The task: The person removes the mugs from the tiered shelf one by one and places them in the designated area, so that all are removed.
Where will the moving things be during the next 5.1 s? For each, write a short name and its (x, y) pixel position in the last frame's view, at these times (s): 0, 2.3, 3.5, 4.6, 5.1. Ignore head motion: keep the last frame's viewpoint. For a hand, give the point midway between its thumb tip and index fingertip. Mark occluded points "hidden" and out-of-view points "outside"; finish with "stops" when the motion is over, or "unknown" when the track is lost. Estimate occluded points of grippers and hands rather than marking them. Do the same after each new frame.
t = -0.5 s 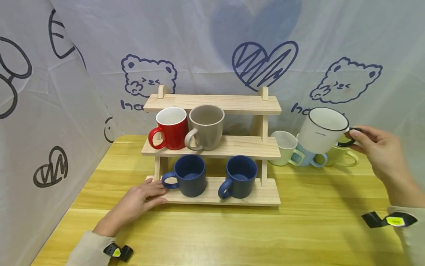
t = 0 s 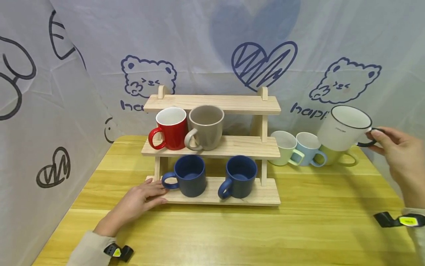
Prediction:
white mug with black rim: (345, 129) hidden (361, 151) stops

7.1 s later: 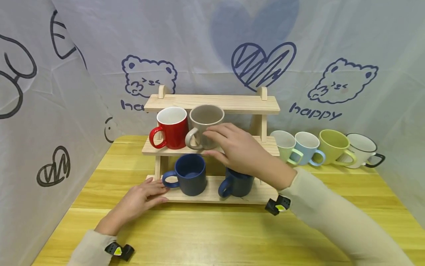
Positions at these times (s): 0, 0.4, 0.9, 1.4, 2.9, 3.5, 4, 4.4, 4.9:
taupe mug: (207, 126) (207, 126) (207, 124) (208, 127) (216, 133) (228, 132) (249, 131) (266, 135) (291, 140)
right hand: (203, 144) (187, 145) (189, 145) (204, 145) (234, 138) (247, 134) (269, 134) (285, 138) (309, 147)

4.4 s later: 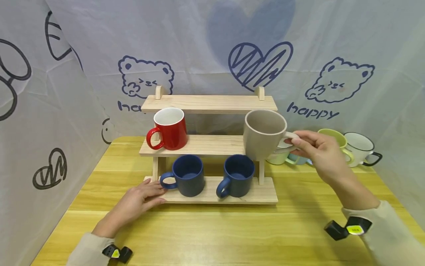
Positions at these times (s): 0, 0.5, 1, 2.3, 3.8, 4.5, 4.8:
taupe mug: (264, 134) (288, 140) (301, 148) (289, 171) (289, 173) stops
right hand: (282, 138) (306, 146) (320, 155) (304, 177) (304, 180) (302, 173) (291, 170)

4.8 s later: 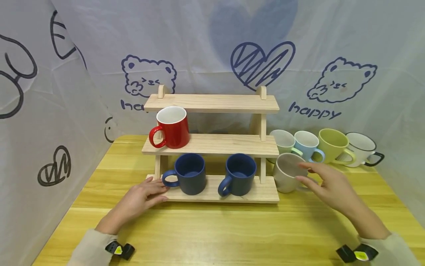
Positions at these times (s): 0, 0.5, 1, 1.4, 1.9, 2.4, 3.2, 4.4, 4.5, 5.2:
red mug: (173, 127) (173, 127) (173, 127) (173, 127) (173, 127) (173, 123) (174, 123) (186, 131) (187, 131) (198, 131)
right hand: (292, 169) (258, 163) (225, 163) (202, 158) (174, 151) (154, 144) (155, 143) (199, 139) (200, 137) (214, 133)

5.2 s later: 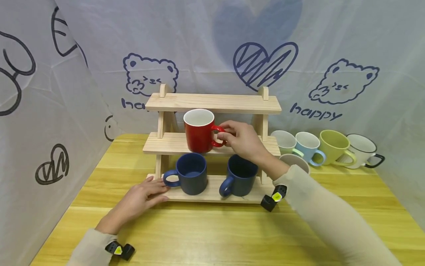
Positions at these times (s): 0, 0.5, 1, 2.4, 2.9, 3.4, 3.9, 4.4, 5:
red mug: (199, 131) (221, 121) (248, 118) (317, 136) (332, 147) (332, 158) (328, 166) (324, 171) (322, 174)
right hand: (216, 133) (238, 126) (264, 125) (331, 144) (343, 156) (342, 166) (337, 173) (333, 177) (333, 179)

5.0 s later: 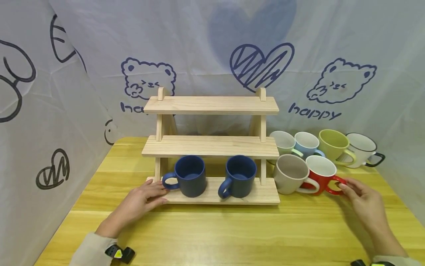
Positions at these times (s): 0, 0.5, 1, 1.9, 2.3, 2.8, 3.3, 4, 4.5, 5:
dark blue mug: (240, 177) (240, 177) (240, 177) (240, 177) (240, 177) (240, 177) (240, 177) (240, 174) (246, 175) (250, 176)
right hand: (333, 179) (329, 180) (334, 177) (301, 168) (275, 167) (253, 183) (234, 196) (218, 198) (231, 198) (247, 198)

